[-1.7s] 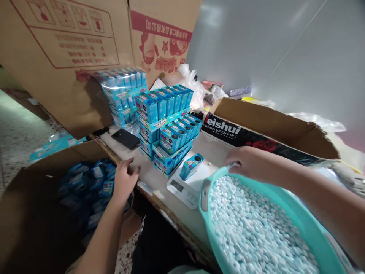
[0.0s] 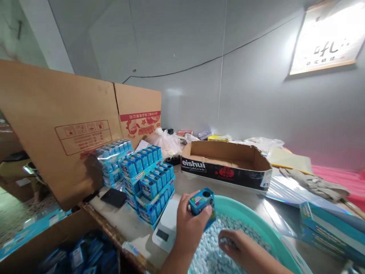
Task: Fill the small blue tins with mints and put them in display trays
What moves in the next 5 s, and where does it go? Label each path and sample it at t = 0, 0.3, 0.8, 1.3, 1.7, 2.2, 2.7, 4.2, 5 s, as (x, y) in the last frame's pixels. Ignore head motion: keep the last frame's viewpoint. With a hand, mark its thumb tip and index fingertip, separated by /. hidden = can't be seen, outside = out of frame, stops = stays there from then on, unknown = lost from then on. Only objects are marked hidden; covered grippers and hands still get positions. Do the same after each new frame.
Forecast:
small blue mint tin: (202, 205) (215, 218) (217, 224) (218, 225) (222, 224) (212, 216) (214, 222) (225, 234) (220, 227)
handful of mints: hidden (249, 221) (231, 208) (229, 213) hidden hidden hidden hidden hidden
left hand: (207, 207)/(200, 194) (220, 228)/(214, 209) (222, 233)/(223, 217) (222, 234)/(225, 216) (228, 231)/(226, 214) (220, 222)/(216, 207) (223, 227)/(219, 211) (227, 245)/(227, 223) (226, 235)/(224, 218)

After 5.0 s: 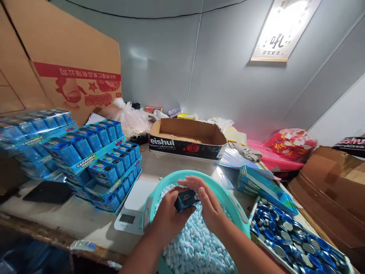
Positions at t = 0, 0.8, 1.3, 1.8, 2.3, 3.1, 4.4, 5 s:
small blue mint tin: (186, 199) (181, 199) (148, 178) (135, 188) (135, 188) (139, 186) (171, 189) (169, 187)
left hand: (192, 207)/(191, 192) (193, 202)/(191, 191) (156, 182)/(146, 174) (121, 198)/(113, 194) (69, 205)/(53, 204) (139, 194)/(139, 177) (182, 205)/(191, 200) (176, 201)/(185, 198)
right hand: (199, 187)/(187, 179) (188, 191)/(184, 172) (204, 195)/(203, 176) (199, 233)/(192, 231) (198, 208)/(200, 209) (199, 198)/(195, 201) (196, 192)/(193, 192) (193, 193)/(189, 195)

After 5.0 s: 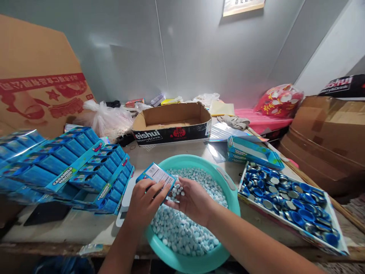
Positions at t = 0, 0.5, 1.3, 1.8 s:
small blue mint tin: (156, 179) (122, 189) (129, 187) (129, 187)
left hand: (161, 191)/(169, 186) (128, 189)/(115, 184) (49, 246)/(18, 255) (76, 231)/(67, 233)
right hand: (178, 179)/(172, 182) (165, 205)/(167, 191) (174, 206)/(173, 215) (172, 218)/(169, 217)

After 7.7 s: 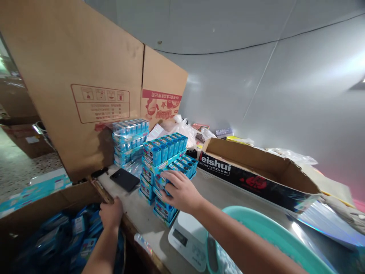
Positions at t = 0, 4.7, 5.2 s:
left hand: (117, 196)/(107, 205) (203, 160)/(197, 156) (250, 172)/(242, 170)
right hand: (162, 190)/(164, 192) outside (318, 272)/outside

